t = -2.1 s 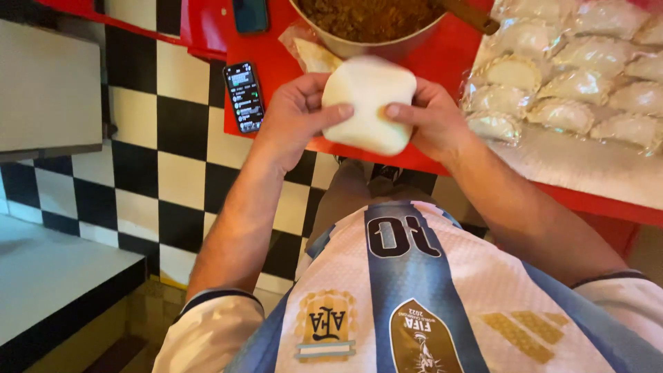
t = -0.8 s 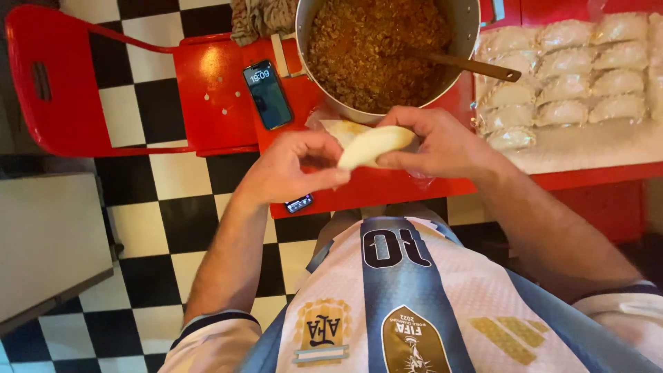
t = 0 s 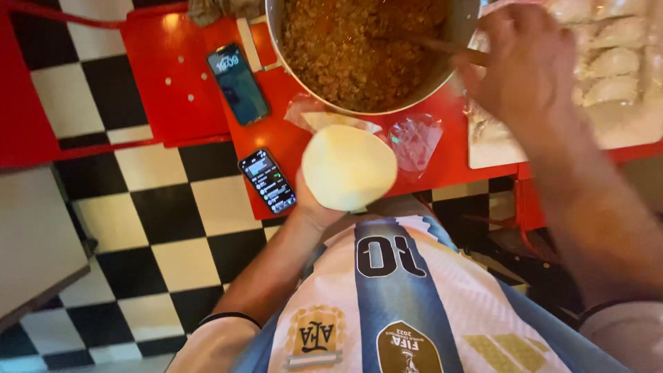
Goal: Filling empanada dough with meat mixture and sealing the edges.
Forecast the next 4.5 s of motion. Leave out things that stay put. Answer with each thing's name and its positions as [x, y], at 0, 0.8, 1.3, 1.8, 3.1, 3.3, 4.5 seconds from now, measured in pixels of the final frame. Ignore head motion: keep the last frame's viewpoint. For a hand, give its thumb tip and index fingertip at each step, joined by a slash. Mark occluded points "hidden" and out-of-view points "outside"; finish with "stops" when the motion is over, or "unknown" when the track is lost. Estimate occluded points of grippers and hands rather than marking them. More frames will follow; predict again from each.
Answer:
empanada dough disc: [348, 168] [277, 156] [267, 141] [248, 134] [322, 44] [319, 37] [301, 31]
wooden spoon: [435, 45] [431, 52] [383, 27] [382, 48] [451, 47] [417, 40] [374, 58]
left hand: [320, 143]/[357, 126] [236, 149]/[264, 114] [225, 131]/[247, 99] [203, 126]/[223, 91] [285, 27]/[307, 2] [280, 25]/[298, 0] [261, 20]/outside
right hand: [456, 63]/[476, 30] [460, 78]/[467, 61] [398, 37]/[388, 19] [398, 58]/[390, 42] [528, 77]/[511, 57] [482, 79]/[475, 48] [456, 109]/[448, 76]

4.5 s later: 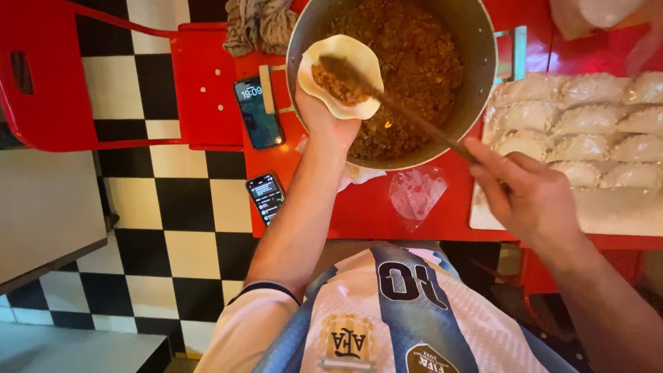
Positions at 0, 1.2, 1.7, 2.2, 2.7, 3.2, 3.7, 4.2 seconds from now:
empanada dough disc: [341, 77] [262, 96] [259, 96] [303, 89] [310, 86] [305, 89] [319, 97] [323, 98]
wooden spoon: [406, 115] [406, 133] [402, 125] [417, 107] [388, 108] [463, 122] [468, 118] [468, 118]
left hand: [307, 62]/[326, 45] [226, 90]/[245, 66] [224, 88]/[242, 63] [259, 70]/[284, 50] [272, 70]/[292, 51] [254, 72]/[281, 54] [284, 78]/[303, 61] [283, 78]/[312, 55]
right hand: [476, 172]/[472, 142] [436, 148]/[428, 131] [444, 147]/[434, 128] [493, 156]/[488, 122] [486, 151]/[473, 121] [496, 151]/[512, 127] [371, 149]/[384, 99] [375, 130]/[376, 113]

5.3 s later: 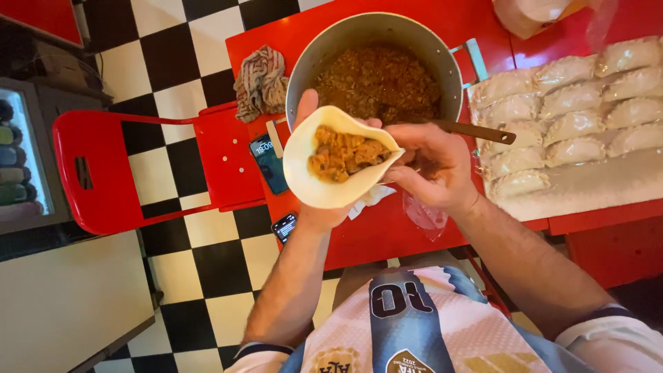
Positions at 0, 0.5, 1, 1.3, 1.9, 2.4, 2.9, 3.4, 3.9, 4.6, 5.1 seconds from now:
empanada dough disc: [339, 156] [351, 169] [345, 163] [345, 164] [355, 161] [358, 160] [363, 160] [367, 156] [367, 156] [366, 155] [368, 142]
left hand: [327, 149]/[312, 97] [378, 190]/[331, 106] [368, 187]/[333, 103] [378, 178]/[341, 105] [391, 174]/[364, 114] [389, 170]/[363, 114] [387, 174]/[364, 115] [387, 166]/[363, 110] [380, 172]/[365, 116] [388, 171]/[378, 130] [389, 159]/[377, 120]
right hand: [390, 172]/[387, 136] [400, 172]/[397, 148] [386, 165]/[381, 136] [387, 152]/[386, 143] [394, 152]/[389, 138] [378, 167]/[376, 130] [378, 166]/[371, 132] [366, 164]/[356, 143] [368, 183]/[352, 144] [359, 165]/[347, 147] [353, 154]/[346, 138]

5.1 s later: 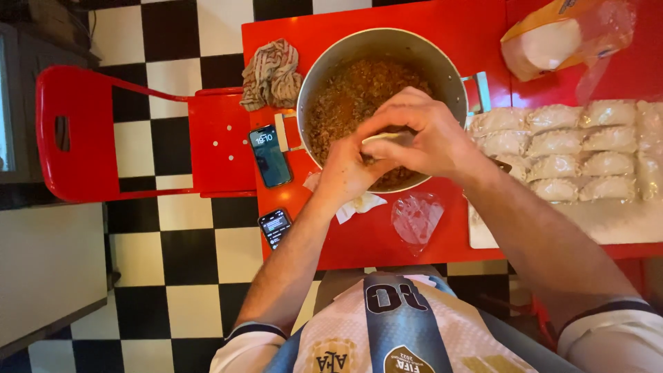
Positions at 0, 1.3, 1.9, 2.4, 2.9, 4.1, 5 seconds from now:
empanada dough disc: [383, 141] [359, 120] [361, 124] [365, 127] [364, 128] [374, 139] [372, 142]
left hand: [398, 161]/[392, 122] [375, 128]/[368, 113] [370, 127]/[368, 115] [381, 140]/[371, 119] [380, 141]/[371, 119] [385, 155]/[381, 127] [386, 158]/[379, 126]
right hand: [371, 148]/[366, 132] [388, 154]/[404, 149] [406, 169]/[390, 166] [383, 176]/[398, 159] [392, 172]/[391, 159] [383, 166]/[404, 161] [384, 172]/[402, 154]

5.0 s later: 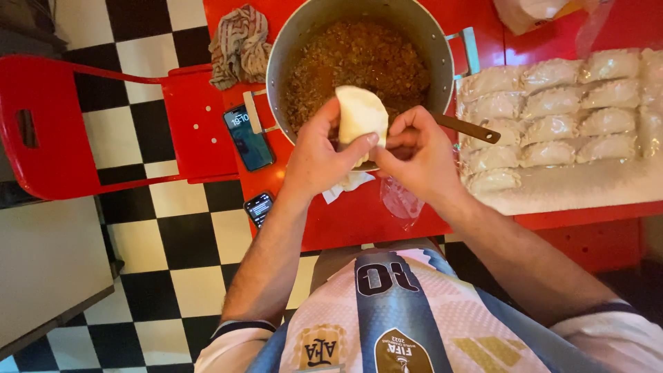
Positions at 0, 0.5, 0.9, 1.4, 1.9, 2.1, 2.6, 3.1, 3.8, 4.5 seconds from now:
empanada dough disc: [360, 121] [359, 122] [357, 122] [367, 123] [358, 129] [363, 129] [363, 135] [365, 138] [365, 145] [365, 159]
left hand: [375, 138]/[366, 103] [371, 135]/[366, 104] [365, 133]/[361, 104] [378, 146]/[370, 113] [362, 139]/[367, 118] [370, 144]/[372, 119] [368, 144]/[372, 125] [374, 155]/[374, 134] [373, 163]/[372, 143] [371, 165]/[381, 154]
right hand: [375, 152]/[394, 132] [390, 151]/[388, 138] [381, 166]/[394, 128] [387, 148]/[401, 131] [393, 151]/[382, 138] [393, 152]/[388, 139] [397, 162]/[390, 142] [390, 156]/[391, 141] [394, 159]/[390, 147] [402, 157]/[392, 146]

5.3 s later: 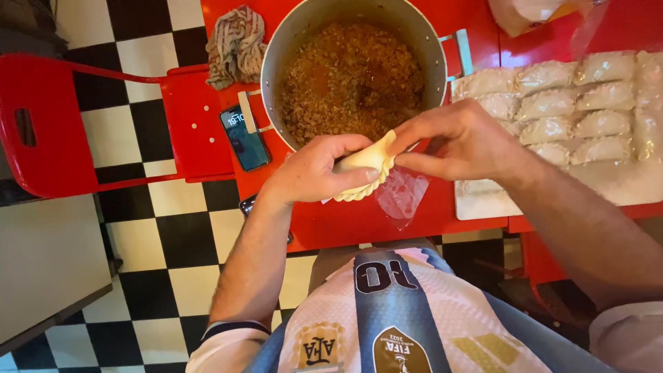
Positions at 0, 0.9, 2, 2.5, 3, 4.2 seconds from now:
empanada dough disc: [366, 167] [366, 181] [373, 176] [428, 149] [450, 186] [514, 233]
clear plastic film sheet: [401, 196] [401, 196] [401, 196] [401, 196] hidden [420, 182]
left hand: [374, 178]/[378, 165] [372, 193]/[380, 179] [384, 184]/[379, 166] [440, 164]/[438, 137] [463, 192]/[457, 166] [433, 186]/[435, 185]
right hand: [404, 160]/[396, 149] [408, 173]/[399, 159] [392, 152]/[394, 144] [410, 170]/[421, 130] [441, 205]/[434, 177] [510, 240]/[503, 210]

